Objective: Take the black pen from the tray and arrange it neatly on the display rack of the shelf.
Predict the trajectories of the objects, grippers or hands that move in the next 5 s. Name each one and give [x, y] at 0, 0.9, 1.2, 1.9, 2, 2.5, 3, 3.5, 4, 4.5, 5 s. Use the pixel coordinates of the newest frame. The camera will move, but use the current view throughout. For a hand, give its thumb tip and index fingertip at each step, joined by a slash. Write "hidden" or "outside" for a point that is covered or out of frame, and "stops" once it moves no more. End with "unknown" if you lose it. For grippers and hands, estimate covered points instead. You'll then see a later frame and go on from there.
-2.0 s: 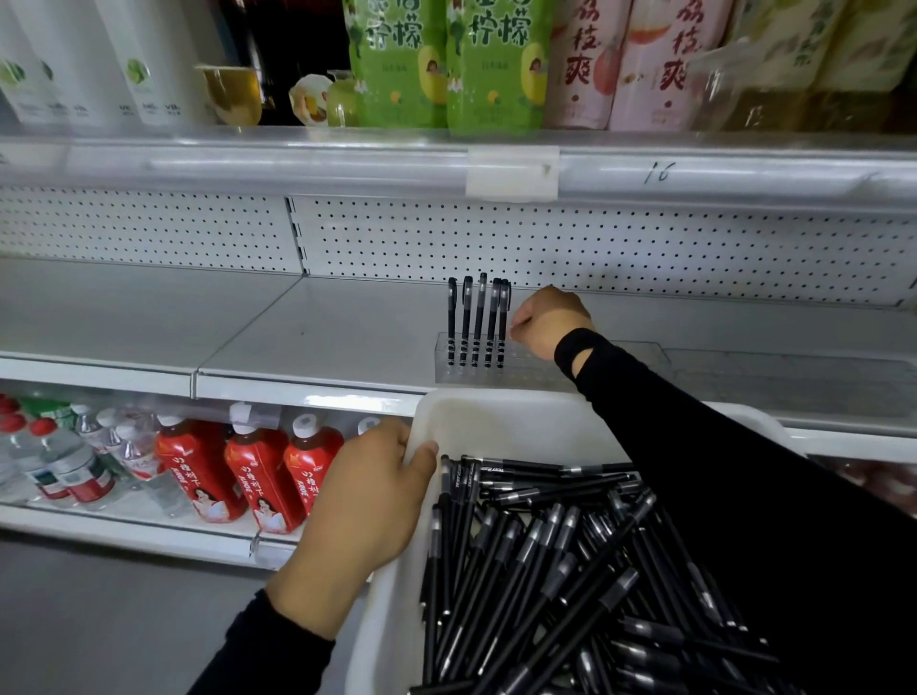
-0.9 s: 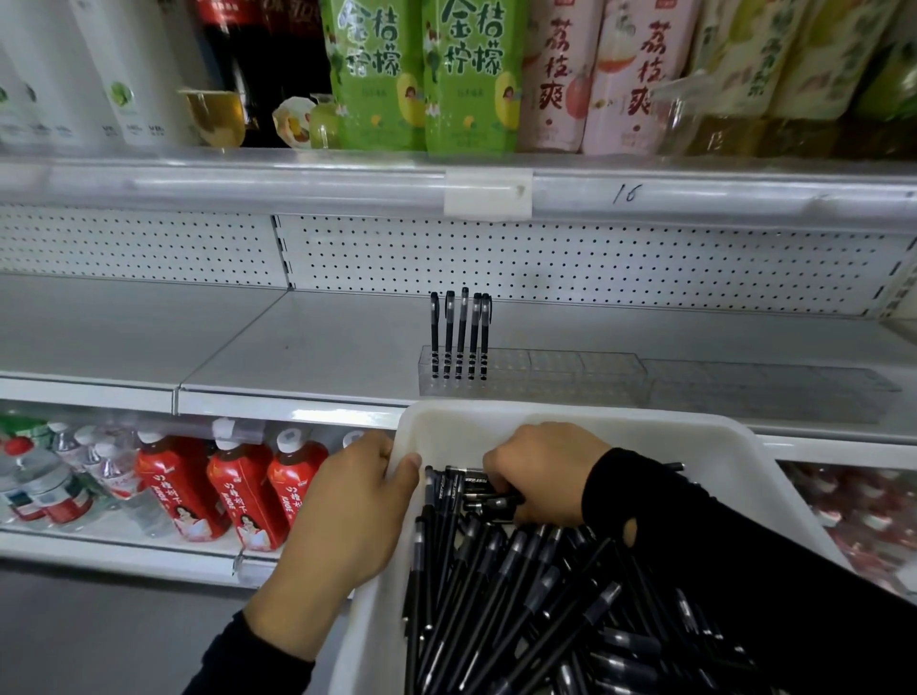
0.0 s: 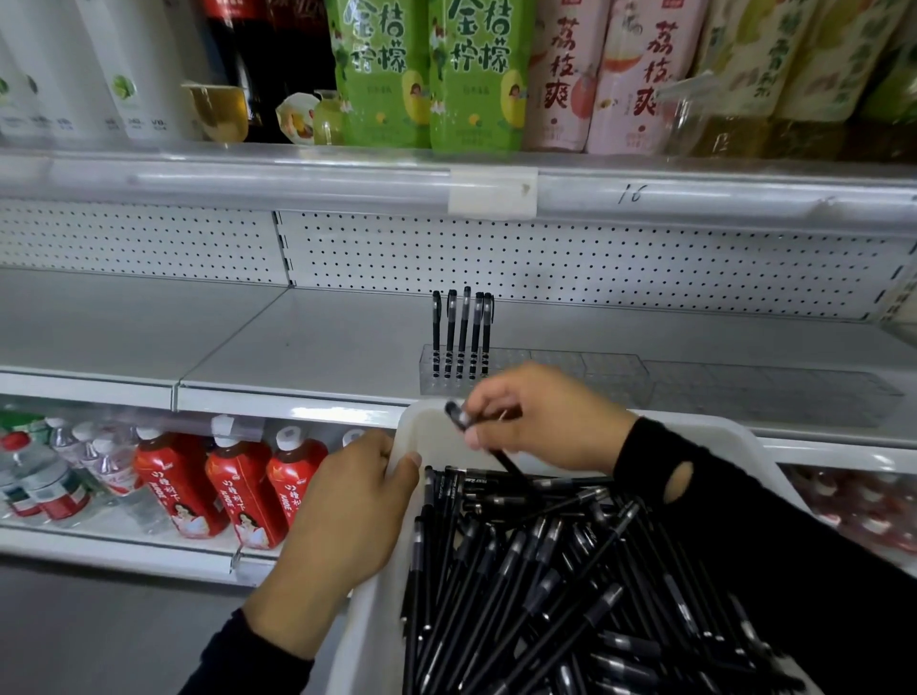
black pen: [490, 446] [521, 304] [508, 310] [501, 336] stops
black pen: hidden hidden hidden hidden hidden hidden hidden [478, 618] [469, 591] [444, 576] [564, 293]
right hand: [465, 441]/[459, 435] [518, 283]/[523, 274] [506, 292]/[509, 284] [511, 329]/[514, 311] [515, 335]/[516, 313] [512, 537]/[480, 501] [526, 549]/[488, 538] [505, 603]/[480, 585] [490, 578]/[476, 540] [469, 541]/[449, 529] [568, 291]/[566, 288]

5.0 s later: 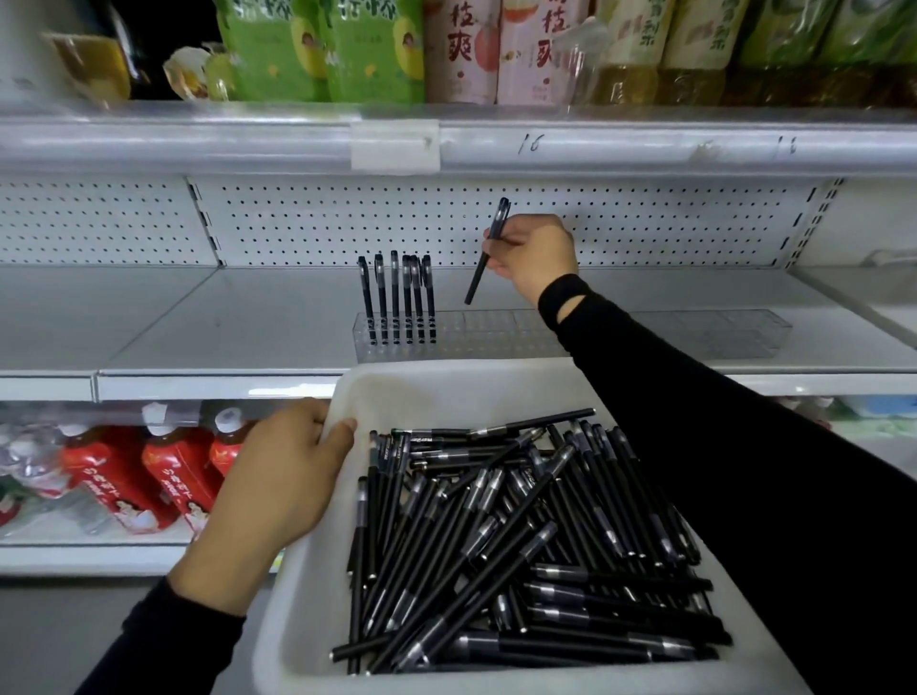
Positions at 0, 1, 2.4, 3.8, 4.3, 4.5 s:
black pen: [487, 251] [446, 297] stops
black pen: hidden hidden hidden [477, 261] [471, 264] [463, 272]
right hand: [490, 247]/[487, 245] [447, 290]/[452, 298] [514, 464]/[492, 453] [473, 272]/[484, 259] [465, 274]/[471, 265] [462, 279]/[467, 272]

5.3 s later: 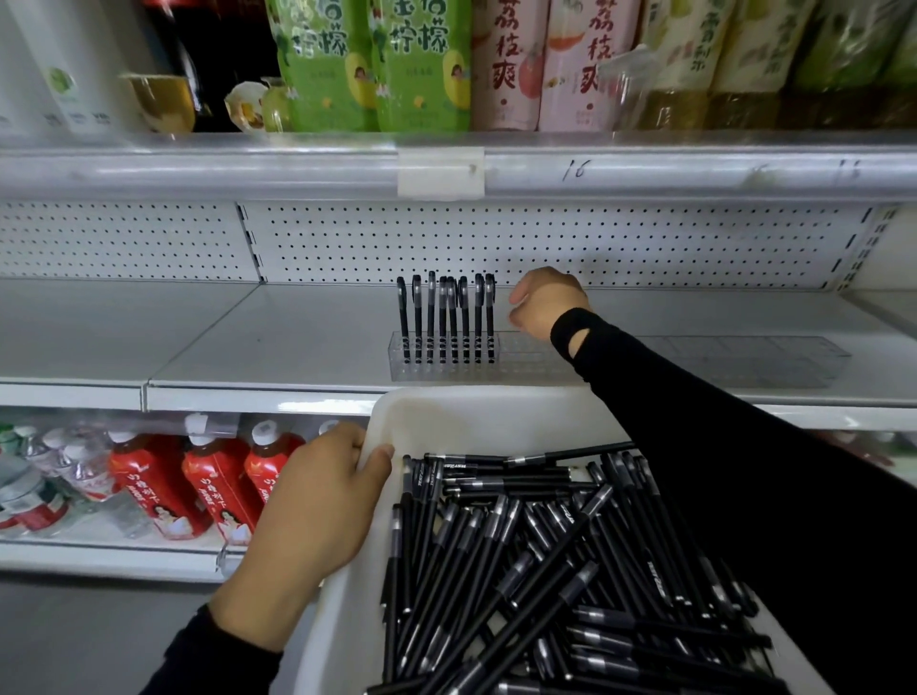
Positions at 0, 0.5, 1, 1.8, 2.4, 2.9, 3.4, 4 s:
black pen: hidden hidden hidden [523, 284] [514, 285] [505, 319] stops
right hand: [515, 311]/[515, 304] [482, 431]/[511, 436] [543, 489]/[544, 477] [519, 287]/[524, 290] [516, 291]/[519, 290] [505, 328]/[514, 333] [484, 368]/[509, 377] [514, 551]/[486, 524]

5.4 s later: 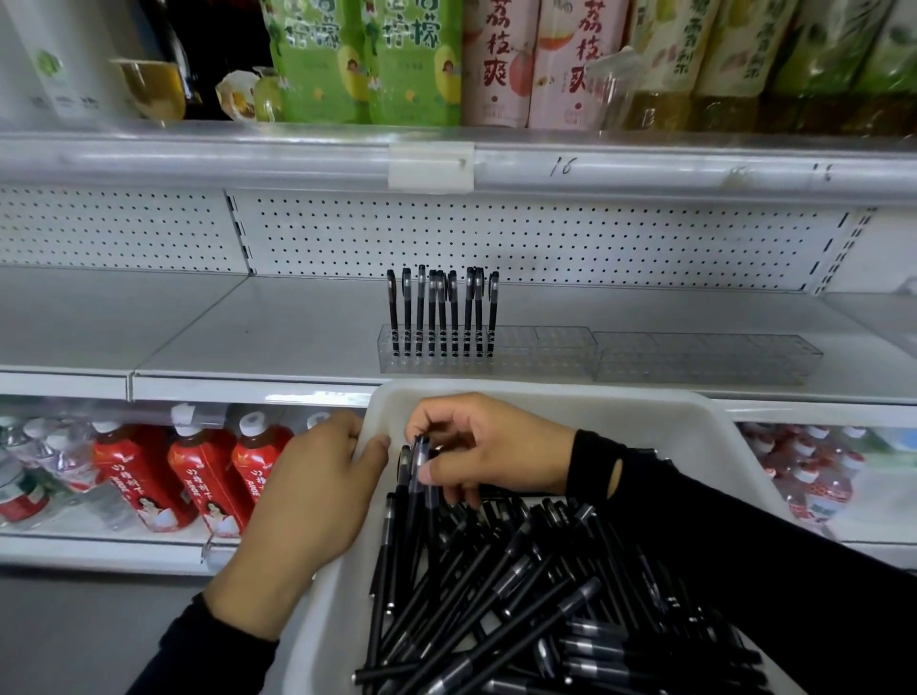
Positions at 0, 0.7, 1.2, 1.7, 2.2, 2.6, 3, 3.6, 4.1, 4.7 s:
black pen: [413, 513] [409, 499] [558, 230] [528, 278] [517, 284] [510, 286] [505, 310] stops
black pen: [433, 523] [425, 511] [582, 259] [548, 294] [536, 300] [532, 300] [531, 310] [536, 273] [525, 289] [528, 289]
right hand: [419, 475]/[416, 457] [408, 534]/[404, 528] [531, 249]/[533, 264] [512, 290]/[522, 297] [505, 297]/[521, 306] [502, 300]/[517, 308] [502, 311]/[515, 315] [519, 284]/[526, 282] [521, 308]/[518, 295] [522, 306]/[520, 294]

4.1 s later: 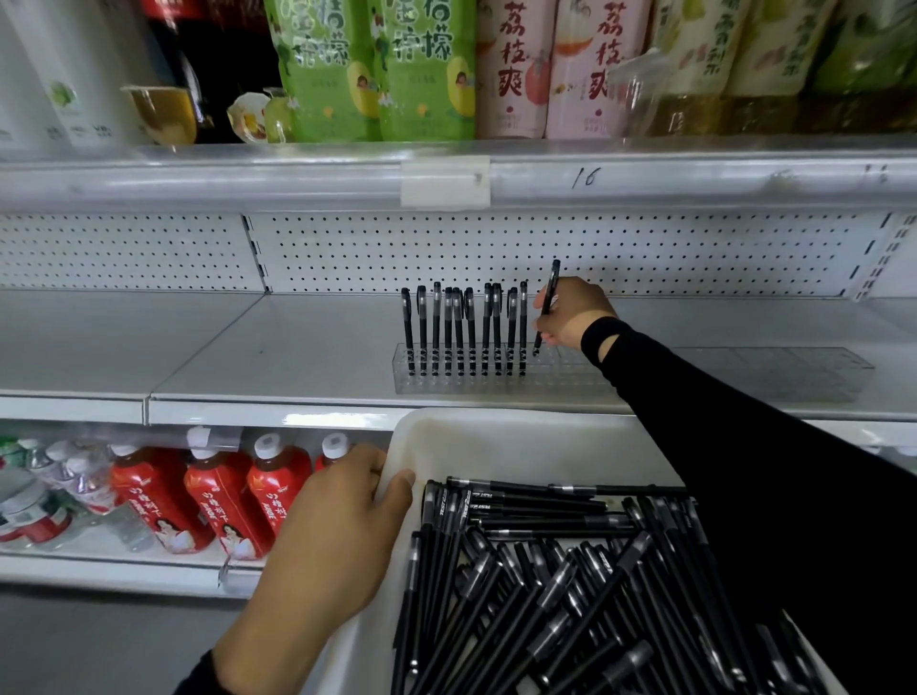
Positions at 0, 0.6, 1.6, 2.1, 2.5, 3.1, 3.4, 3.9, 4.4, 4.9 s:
black pen: [546, 307] [550, 306] [540, 329] stops
right hand: [541, 324]/[538, 311] [543, 323]/[540, 310] [540, 334]/[542, 320] [556, 336]/[553, 315] [557, 341]/[555, 320] [570, 357]/[568, 354] [567, 395]/[564, 397] [508, 552]/[496, 490] [524, 539]/[506, 489] [522, 523]/[521, 492]

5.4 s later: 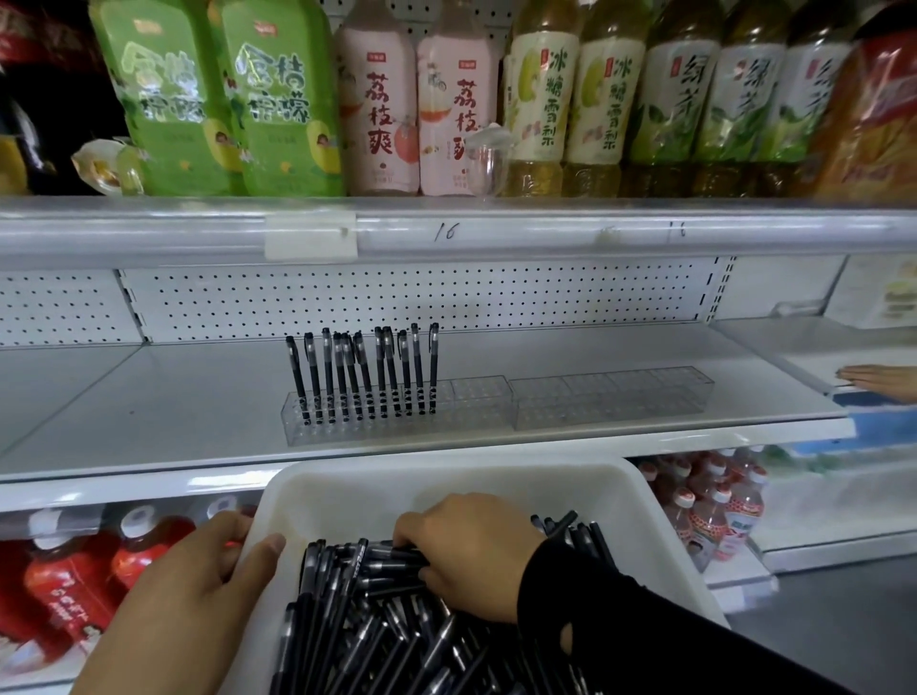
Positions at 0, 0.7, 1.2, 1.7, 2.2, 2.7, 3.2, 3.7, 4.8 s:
black pen: hidden [406, 537] [408, 495] [414, 483] [469, 358] [464, 327] [451, 335] [443, 340] [439, 364]
right hand: [430, 550]/[410, 534] [394, 535]/[394, 527] [398, 498]/[408, 500] [406, 484]/[413, 481] [472, 349]/[474, 352] [461, 325]/[465, 325] [450, 332]/[451, 335] [448, 336]/[451, 340] [436, 369]/[452, 386]

